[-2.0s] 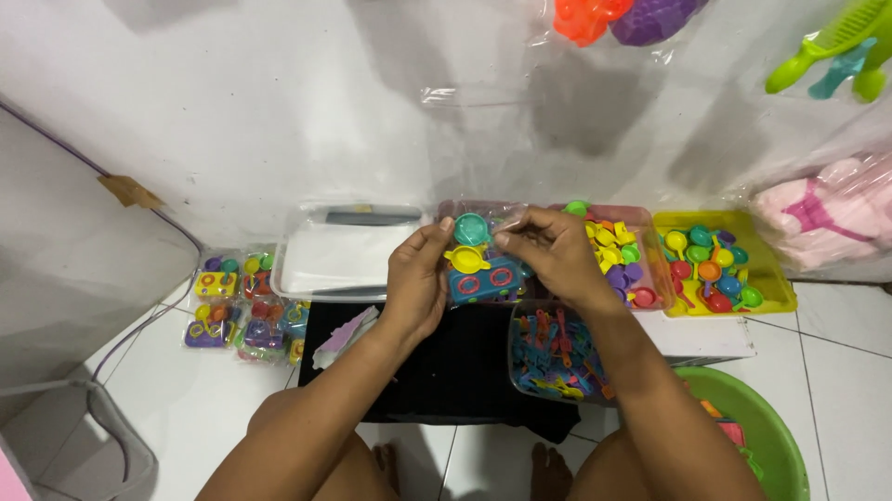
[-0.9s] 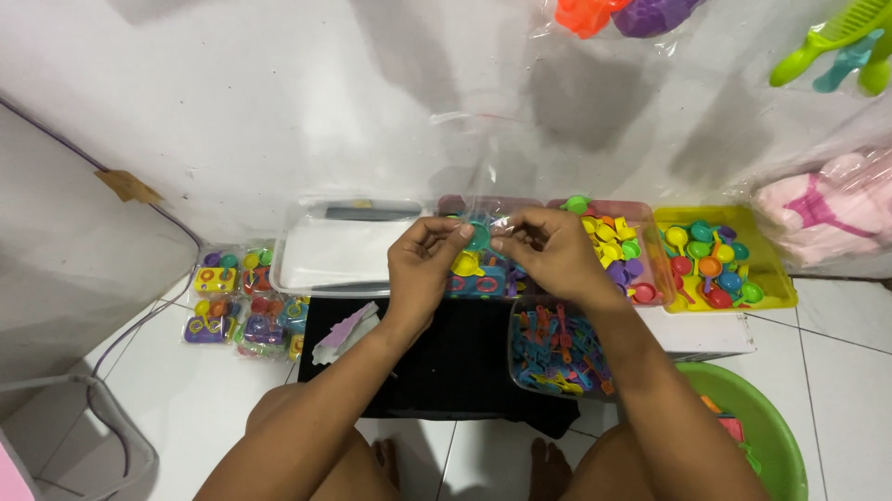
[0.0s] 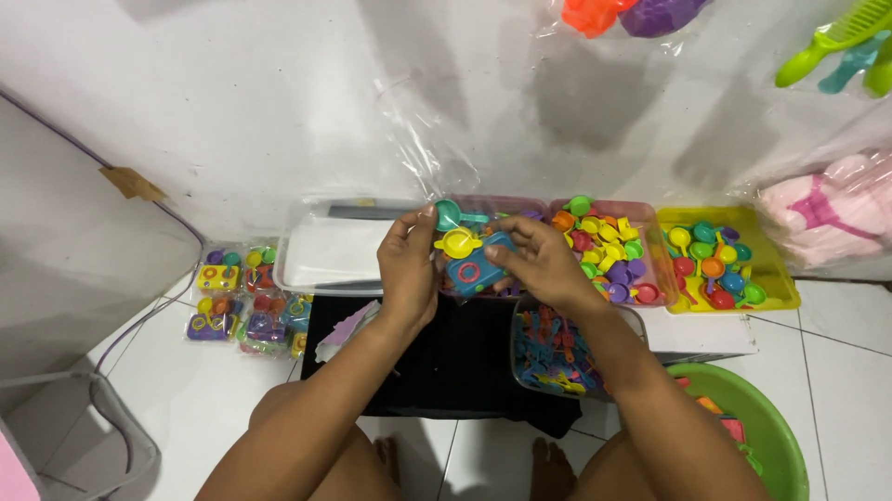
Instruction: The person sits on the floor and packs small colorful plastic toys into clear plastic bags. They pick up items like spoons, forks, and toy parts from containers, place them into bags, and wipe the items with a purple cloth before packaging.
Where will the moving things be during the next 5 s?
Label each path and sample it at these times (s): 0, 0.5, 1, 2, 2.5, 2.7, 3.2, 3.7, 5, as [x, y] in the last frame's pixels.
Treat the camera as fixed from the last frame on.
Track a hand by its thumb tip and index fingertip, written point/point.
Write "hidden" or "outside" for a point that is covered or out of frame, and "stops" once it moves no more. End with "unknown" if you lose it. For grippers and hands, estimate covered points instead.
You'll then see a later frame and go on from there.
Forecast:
clear bag of toys with blue stove: [470, 248] [488, 248] [491, 252] [474, 256] [475, 256] [480, 251] [484, 249] [485, 237] [493, 232]
left hand: [431, 210]/[436, 213] [441, 215]/[444, 220] [460, 221]/[452, 219] [437, 209]/[430, 214] [458, 216]/[452, 204] [476, 236]/[469, 220] [460, 222]/[460, 218] [454, 213]/[452, 201] [461, 224]/[459, 213]
right hand: [488, 248]/[485, 225] [515, 244]/[511, 216] [503, 253]/[498, 217] [499, 260]/[496, 224] [494, 272]/[491, 228] [490, 245]/[489, 229] [519, 225]/[526, 207] [516, 226]/[521, 215] [524, 225]/[527, 214]

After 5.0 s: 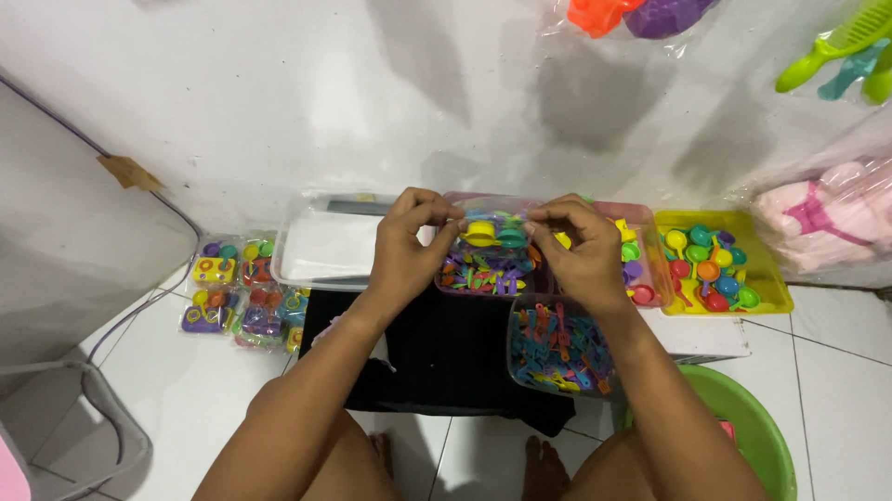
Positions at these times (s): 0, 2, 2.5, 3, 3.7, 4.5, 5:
clear bag of toys with blue stove: [495, 232] [153, 209] [220, 302] [197, 291] stops
purple and white cloth: [326, 330] [326, 330] [326, 330] [326, 330] [348, 352] [633, 277] [748, 394]
left hand: [463, 223]/[461, 212] [140, 238]/[131, 223] [203, 309]/[194, 307] [212, 319]/[192, 314] [336, 358]/[321, 356] [623, 362]/[622, 345] [589, 333]/[604, 319]

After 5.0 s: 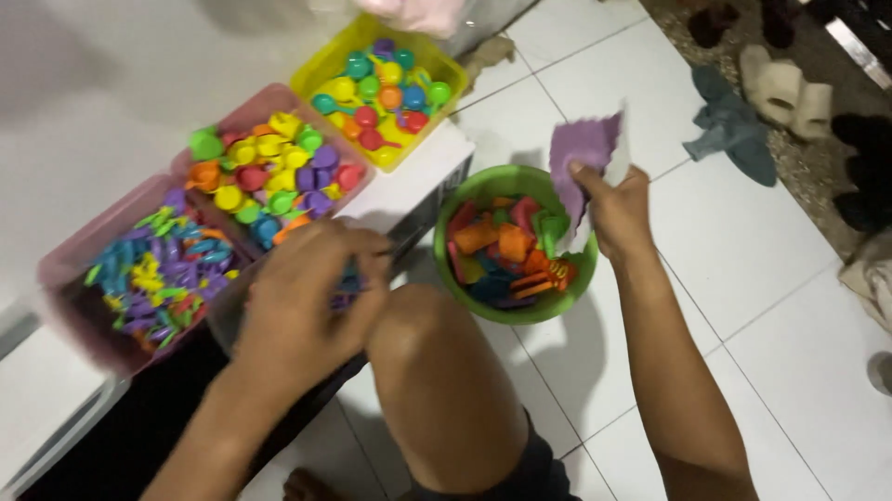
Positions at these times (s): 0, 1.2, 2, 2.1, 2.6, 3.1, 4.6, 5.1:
purple and white cloth: [585, 164] [514, 282] [376, 152] [202, 254] [44, 262] outside outside [114, 255]
orange toy stove: hidden hidden [328, 206] [179, 302] outside outside outside [47, 380]
left hand: [384, 281]/[383, 255] [333, 294]/[336, 265] [225, 229]/[261, 192] [118, 231]/[186, 185] outside outside outside [72, 351]/[46, 317]
right hand: [577, 174]/[580, 169] [527, 304]/[524, 289] [371, 212]/[377, 204] [239, 283]/[218, 255] [110, 297]/[111, 292] [20, 467]/outside [68, 442]/outside [143, 257]/[166, 273]

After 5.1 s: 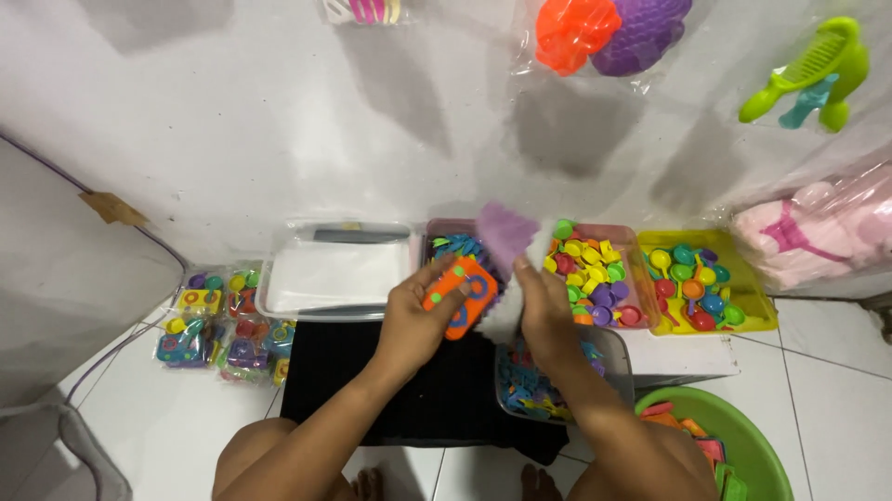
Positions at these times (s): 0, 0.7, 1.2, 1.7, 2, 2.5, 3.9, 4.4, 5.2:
purple and white cloth: [511, 257] [481, 296] [489, 297] [583, 284] [599, 275] [603, 294] [741, 291] outside outside
orange toy stove: [461, 295] [441, 249] [436, 239] [425, 370] [420, 373] [414, 382] stops
left hand: [467, 288]/[452, 259] [446, 266]/[439, 264] [450, 263]/[424, 249] [426, 370]/[426, 345] [418, 373]/[411, 352] [468, 351]/[452, 353] [701, 220]/[693, 216] [678, 274]/[674, 270] [731, 307]/[730, 296]
right hand: [517, 268]/[504, 282] [485, 303]/[474, 331] [538, 261]/[507, 252] [621, 253]/[612, 236] [621, 275]/[630, 250] [607, 261]/[635, 237] [780, 306]/[808, 281] outside outside

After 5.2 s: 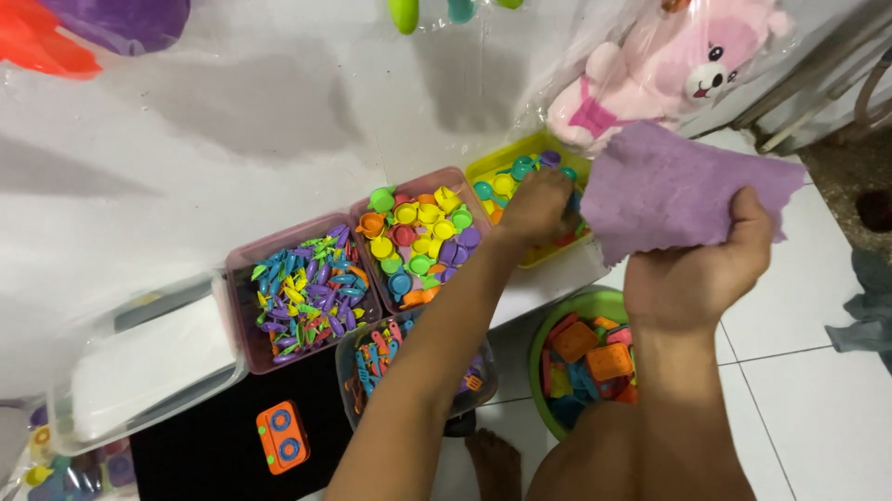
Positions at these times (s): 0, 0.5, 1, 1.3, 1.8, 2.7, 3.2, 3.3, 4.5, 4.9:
purple and white cloth: [680, 191] [495, 177] [342, 280] [273, 282] [296, 291] [262, 305] [261, 323] [284, 324] [440, 212] [444, 212]
blue toy frying pan: hidden hidden [273, 303] [213, 300] [226, 335] [211, 358] [189, 377] [161, 373] [306, 437] [306, 437]
left hand: [573, 211]/[570, 199] [445, 180]/[462, 173] [283, 320]/[266, 277] [221, 324]/[213, 282] [212, 336]/[244, 317] [219, 379]/[207, 369] [210, 382]/[174, 371] [194, 380]/[155, 364] [399, 262]/[399, 248] [441, 250]/[439, 235]
right hand: [750, 200]/[724, 191] [494, 192]/[494, 208] [341, 235]/[339, 245] [278, 294]/[290, 300] [330, 320]/[329, 310] [266, 349]/[275, 325] [264, 344]/[278, 332] [293, 340]/[300, 325] [482, 185]/[465, 167] [465, 194]/[453, 187]

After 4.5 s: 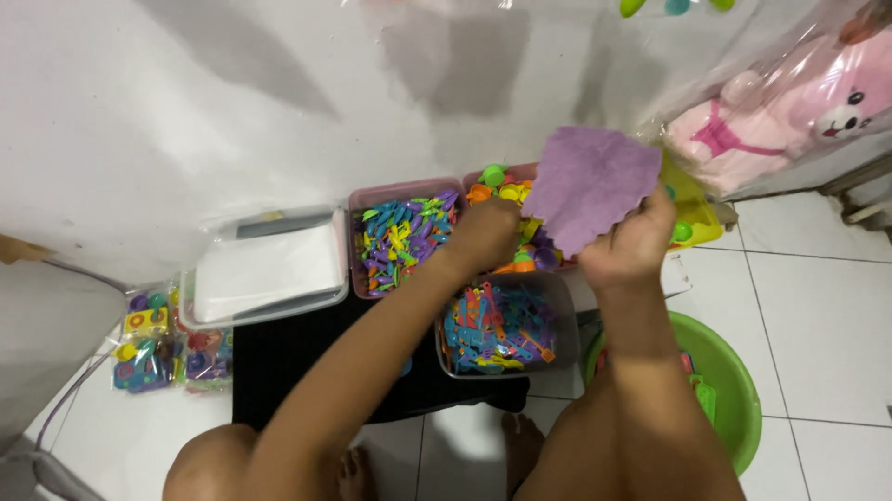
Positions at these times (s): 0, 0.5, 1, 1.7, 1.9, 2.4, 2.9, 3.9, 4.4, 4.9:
purple and white cloth: [590, 185] [596, 185] [630, 183] [469, 200] [448, 217] [468, 210] [442, 220] [554, 213] [537, 213] [546, 205]
yellow toy pot: hidden hidden [544, 188] [450, 213] [412, 223] [354, 217] [408, 238] [351, 345] [345, 351] hidden
left hand: [515, 228]/[514, 217] [547, 229]/[545, 215] [541, 209]/[547, 178] [425, 210]/[436, 200] [419, 240]/[416, 207] [380, 239]/[353, 202] [428, 265]/[424, 263] [349, 362]/[344, 336] [401, 261]/[400, 257] [434, 257]/[432, 246]
right hand: [642, 167]/[626, 150] [624, 172]/[611, 165] [628, 175]/[615, 179] [439, 218]/[441, 231] [435, 242]/[438, 257] [464, 235]/[467, 238] [446, 248]/[438, 233] [594, 194]/[598, 208] [559, 191]/[554, 206] [575, 186]/[571, 190]

